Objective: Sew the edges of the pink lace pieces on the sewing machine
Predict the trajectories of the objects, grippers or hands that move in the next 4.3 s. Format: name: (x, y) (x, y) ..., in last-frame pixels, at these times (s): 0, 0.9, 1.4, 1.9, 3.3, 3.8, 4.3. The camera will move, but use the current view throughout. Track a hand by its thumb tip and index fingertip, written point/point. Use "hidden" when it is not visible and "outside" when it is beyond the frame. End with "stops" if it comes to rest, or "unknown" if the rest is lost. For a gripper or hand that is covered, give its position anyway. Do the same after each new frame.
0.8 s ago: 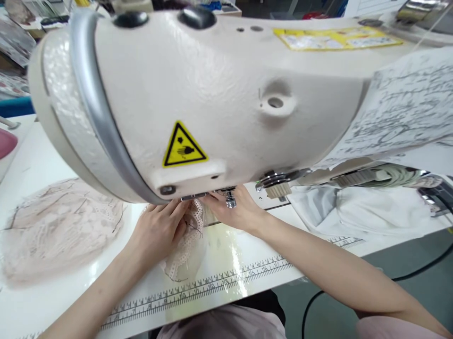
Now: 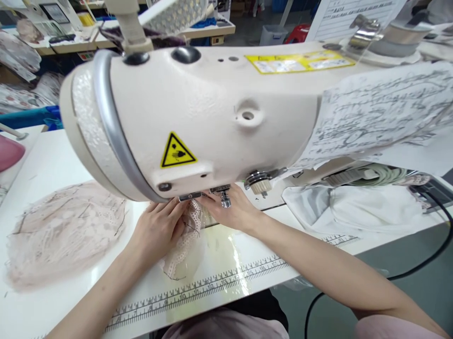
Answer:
pink lace piece: (184, 240) (173, 217) (181, 216) (185, 218) (186, 217) (185, 219) (178, 217)
left hand: (182, 215)/(190, 195) (161, 249)/(162, 233) (168, 219)/(184, 223) (176, 223)/(193, 204) (181, 222)/(194, 201) (180, 218)/(193, 201) (178, 220)/(189, 204)

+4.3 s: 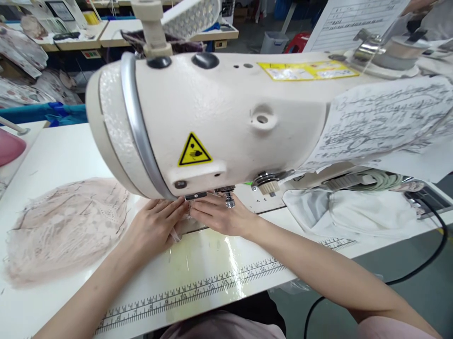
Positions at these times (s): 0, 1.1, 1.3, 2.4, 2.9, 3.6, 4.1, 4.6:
pink lace piece: (181, 217) (183, 214) (184, 215) (188, 212) (187, 213) (184, 214) (172, 210) (175, 212)
left hand: (181, 219)/(192, 203) (180, 219)/(188, 201) (183, 218)/(188, 201) (187, 217)/(190, 199) (181, 216)/(186, 210) (180, 214)/(184, 208) (182, 225)/(178, 234) (187, 229)/(190, 214)

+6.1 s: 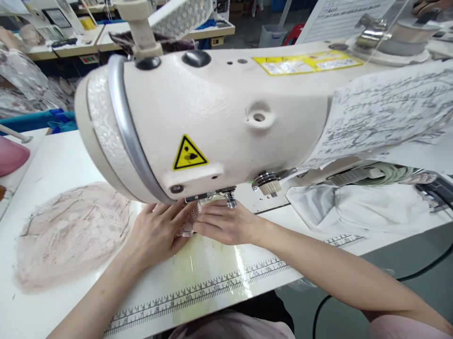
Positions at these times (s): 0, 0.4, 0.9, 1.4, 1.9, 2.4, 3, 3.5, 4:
pink lace piece: (187, 218) (190, 218) (189, 218) (186, 214) (184, 213) (184, 212) (178, 208) (172, 206) (172, 209)
left hand: (187, 227)/(196, 202) (187, 225)/(197, 203) (192, 222)/(197, 203) (187, 219)/(190, 211) (184, 215)/(185, 212) (180, 213)/(186, 207) (186, 215)/(193, 201) (189, 216)/(197, 202) (187, 213)/(185, 209)
right hand: (200, 223)/(201, 227) (204, 210)/(209, 217) (208, 204)/(205, 206) (203, 212)/(198, 217) (201, 212)/(196, 218) (205, 204)/(199, 207) (215, 197)/(199, 198) unknown

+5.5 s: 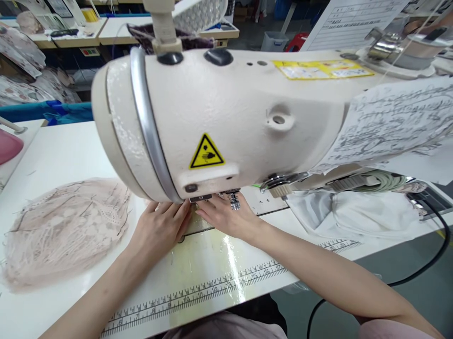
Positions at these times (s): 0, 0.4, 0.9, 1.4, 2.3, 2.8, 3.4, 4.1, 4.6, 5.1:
pink lace piece: (173, 205) (173, 205) (170, 203) (156, 200) stops
pink lace piece: (67, 232) (67, 232) (67, 232) (67, 232) (64, 235) (85, 264) (131, 327) (189, 251) (185, 241) (185, 239)
left hand: (189, 213)/(190, 200) (190, 212)/(190, 199) (189, 212)/(189, 199) (187, 209)/(181, 200) (114, 247)/(109, 238) unknown
right hand: (200, 210)/(196, 192) (200, 210)/(195, 192) (208, 205)/(200, 193) (206, 203)/(203, 191) (214, 200)/(209, 199) (214, 201)/(209, 200) (214, 198)/(209, 196) (214, 201)/(202, 201) (218, 205)/(199, 196) unknown

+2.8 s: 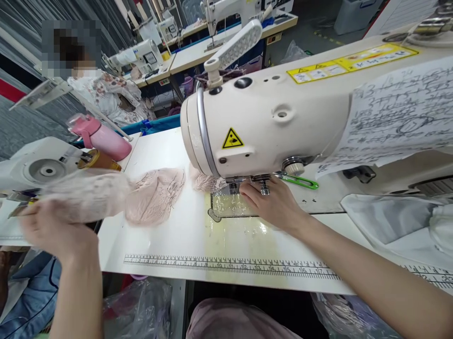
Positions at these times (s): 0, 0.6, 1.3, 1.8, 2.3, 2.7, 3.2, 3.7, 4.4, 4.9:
pink lace piece: (164, 210) (187, 242) (225, 222) (222, 216) (222, 215) (223, 215) (220, 208) (220, 207) (223, 200) (221, 202)

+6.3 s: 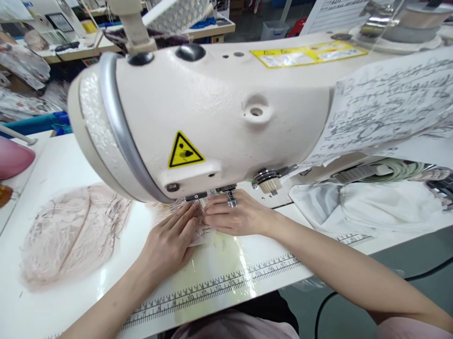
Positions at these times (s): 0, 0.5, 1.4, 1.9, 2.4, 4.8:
left hand: (194, 232)/(200, 219) (193, 228)/(200, 214) (184, 224)/(189, 212) (184, 222)/(187, 210) (185, 220)/(187, 208) (184, 220)/(193, 204)

